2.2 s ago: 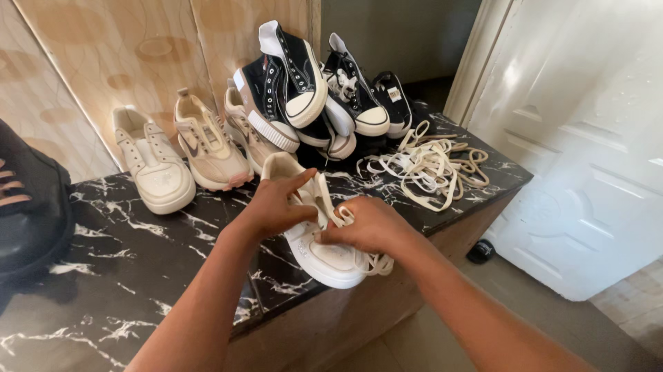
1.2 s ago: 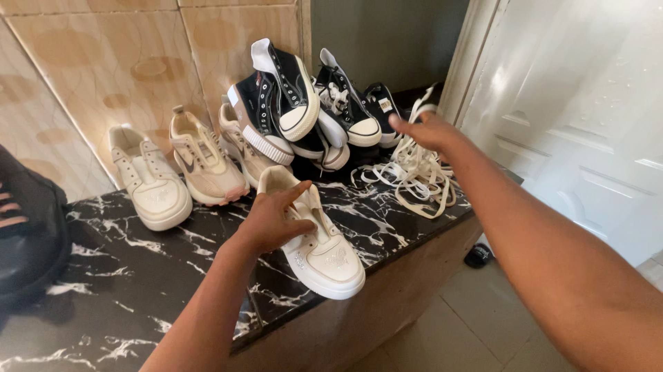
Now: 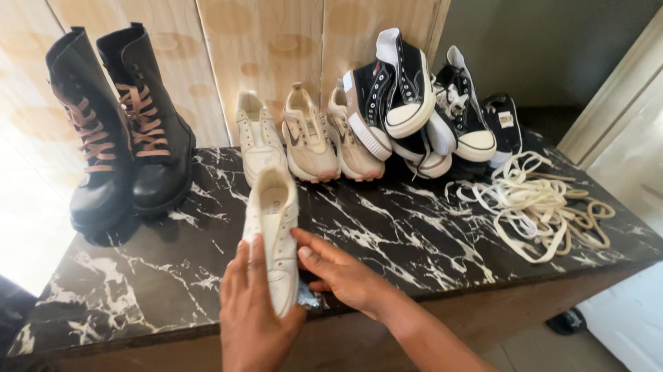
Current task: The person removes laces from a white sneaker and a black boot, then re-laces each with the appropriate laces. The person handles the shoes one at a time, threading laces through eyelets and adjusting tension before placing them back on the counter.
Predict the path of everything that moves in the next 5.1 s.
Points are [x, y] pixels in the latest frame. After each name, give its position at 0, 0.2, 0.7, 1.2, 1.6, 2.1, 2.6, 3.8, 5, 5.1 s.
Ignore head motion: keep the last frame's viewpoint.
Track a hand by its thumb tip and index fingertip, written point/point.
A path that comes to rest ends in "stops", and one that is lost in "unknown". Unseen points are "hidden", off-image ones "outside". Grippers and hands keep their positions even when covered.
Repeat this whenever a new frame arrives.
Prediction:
white sneaker: [272, 238] [230, 218] [209, 162] [218, 135] [221, 136] [219, 150] stops
black leather boot: [150, 129] [150, 129] [150, 129] [150, 129] [150, 129] [129, 113] [117, 130] [337, 193] [461, 218] [465, 216]
pink boot lace: [143, 122] [143, 122] [143, 122] [143, 122] [143, 122] [143, 122] [18, 121] [330, 208] [503, 201] [506, 201]
left hand: [296, 306]/[254, 232] [264, 283]/[216, 226] [233, 209]/[201, 162] [233, 178]/[208, 134] [233, 181]/[212, 132] [173, 174]/[157, 149] [155, 202]/[153, 163] [363, 320]/[360, 279] [431, 218]/[432, 208] [436, 224]/[437, 214]
right hand: [305, 251]/[295, 234] [301, 244]/[292, 242] [315, 243]/[326, 210] [316, 236]/[334, 204] [315, 236]/[333, 204] [315, 240]/[333, 208] [314, 240]/[333, 207] [338, 234]/[351, 212] [436, 192]/[426, 203] [434, 183]/[428, 208]

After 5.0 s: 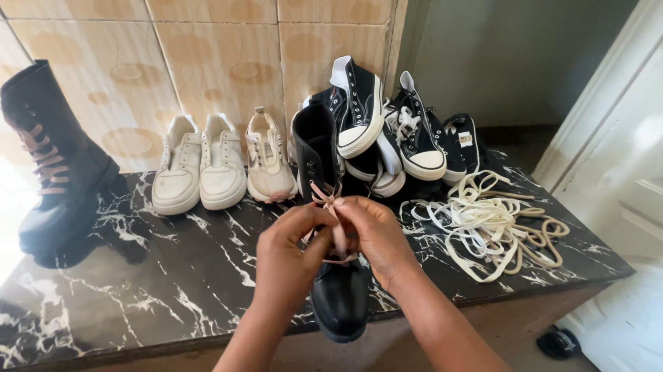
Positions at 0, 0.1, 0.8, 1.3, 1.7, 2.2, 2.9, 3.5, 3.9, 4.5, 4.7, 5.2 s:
black leather boot: [329, 232] [330, 231] [300, 201] [300, 201] [300, 201] [300, 201] [300, 201] [300, 201] [300, 201] [315, 206] [313, 207] [307, 211]
pink boot lace: [334, 217] [335, 218] [329, 217] [339, 208] [326, 214] [324, 207] [329, 203] [321, 199] [341, 214] [335, 216] [331, 217] [328, 220]
left hand: [329, 231]/[330, 222] [332, 237]/[333, 228] [318, 191]/[323, 192] [311, 193]/[310, 195] [317, 188]/[321, 203] [301, 186]/[306, 192] [314, 207]/[324, 214] [294, 201]/[306, 206] [309, 207]/[318, 232] [316, 188]/[314, 183] [312, 190]/[315, 180] [309, 196]/[315, 175]
right hand: [343, 204]/[336, 216] [340, 196]/[336, 221] [336, 197]/[329, 205] [347, 183]/[336, 195] [333, 186]/[326, 192] [343, 189]/[335, 192] [332, 195]/[321, 200] [327, 192]/[317, 203] [363, 186]/[362, 179] [332, 175]/[338, 165] [332, 171]/[337, 177] [343, 173]/[336, 182]

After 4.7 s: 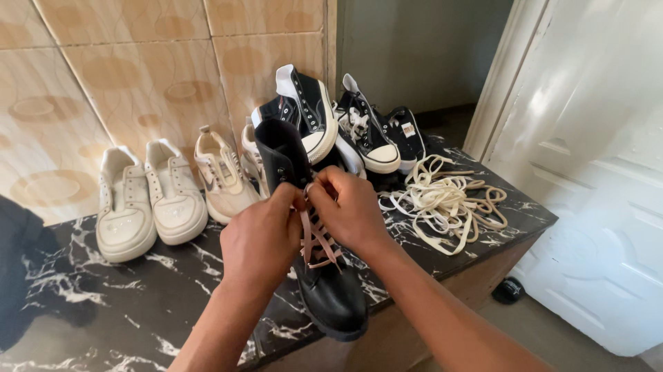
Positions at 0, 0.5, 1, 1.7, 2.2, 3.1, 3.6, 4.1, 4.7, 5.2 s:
black leather boot: [311, 232] [308, 239] [307, 240] [301, 243] [303, 249] [307, 234] [305, 230] [312, 230] [304, 230] [306, 232]
pink boot lace: [317, 234] [314, 237] [313, 239] [314, 253] [310, 255] [319, 244] [319, 227] [318, 239] [325, 232] [326, 243]
left hand: [298, 211]/[298, 201] [297, 218]/[298, 196] [304, 223]/[307, 176] [284, 214]/[289, 192] [287, 220]/[287, 207] [279, 205]/[288, 154] [268, 190]/[271, 162] [302, 187]/[289, 158] [312, 190]/[281, 163] [302, 201]/[300, 157]
right hand: [313, 189]/[319, 193] [323, 189]/[316, 198] [320, 198]/[313, 208] [432, 167]/[434, 172] [299, 193]/[312, 163] [317, 211]/[315, 194] [372, 197]/[382, 198] [346, 208]/[348, 207] [375, 185]/[370, 190] [412, 195]/[412, 190]

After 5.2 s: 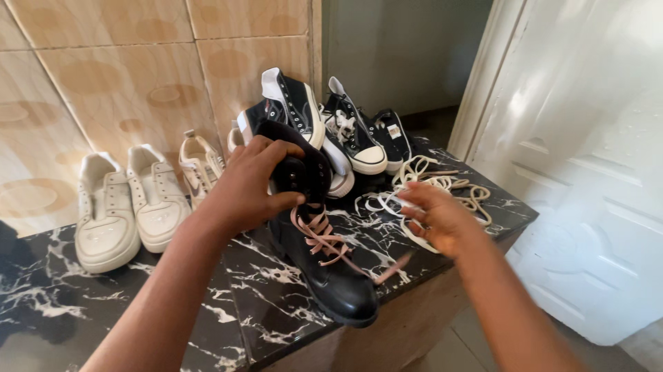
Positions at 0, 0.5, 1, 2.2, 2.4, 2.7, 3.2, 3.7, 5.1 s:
black leather boot: [309, 227] [319, 223] [318, 227] [318, 224] [317, 214] [321, 222] [324, 218] [313, 227] [314, 226]
pink boot lace: [325, 240] [336, 232] [339, 237] [339, 239] [344, 224] [344, 239] [348, 228] [342, 234] [337, 241]
left hand: [301, 199]/[298, 154] [299, 203]/[290, 171] [302, 208]/[288, 183] [298, 203]/[285, 180] [294, 201]/[280, 186] [301, 206]/[287, 184] [308, 206]/[284, 185] [297, 214]/[273, 192] [309, 205]/[294, 169]
right hand: [409, 191]/[407, 186] [335, 212]/[337, 224] [348, 209]/[349, 189] [340, 219]/[349, 220] [361, 208]/[362, 214] [345, 217]/[340, 220] [381, 193]/[381, 205] [412, 206]/[407, 209] [343, 226]/[339, 210]

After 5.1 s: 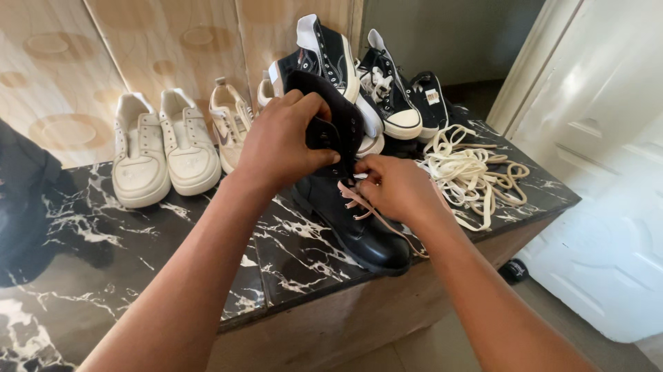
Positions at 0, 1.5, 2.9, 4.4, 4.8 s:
black leather boot: [337, 181] [349, 174] [348, 177] [336, 169] [324, 176]
pink boot lace: [357, 200] [366, 192] [379, 191] [389, 179] [386, 203]
left hand: [333, 158]/[321, 119] [332, 145]/[319, 128] [360, 184]/[295, 133] [343, 178]/[289, 135] [322, 181]/[282, 136]
right hand: [365, 185]/[362, 169] [425, 169]/[414, 170] [358, 195]/[360, 207] [508, 142]/[498, 139] [540, 159]/[533, 158]

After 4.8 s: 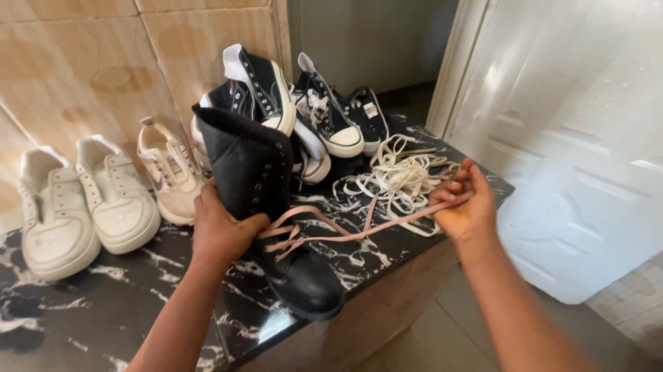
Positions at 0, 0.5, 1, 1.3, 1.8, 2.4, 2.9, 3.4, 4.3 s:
black leather boot: [264, 215] [267, 212] [264, 210] [263, 209] [260, 206] [264, 207] [264, 204] [264, 197] [267, 206]
pink boot lace: [337, 229] [302, 230] [293, 240] [286, 243] [281, 240] [306, 233] [329, 222] [352, 211] [329, 215]
left hand: [262, 221]/[213, 179] [277, 214]/[208, 192] [277, 212]/[215, 191] [274, 218]/[212, 192] [274, 217]/[211, 193] [277, 214]/[217, 192] [279, 211]/[220, 190] [282, 208]/[220, 188] [282, 209]/[208, 199]
right hand: [471, 167]/[465, 166] [310, 226]/[316, 222] [284, 233]/[290, 231] [285, 233]/[286, 235] [289, 236]/[293, 241] [336, 218]/[328, 229] [410, 193]/[404, 204] [440, 164]/[428, 174] [447, 126]/[445, 133]

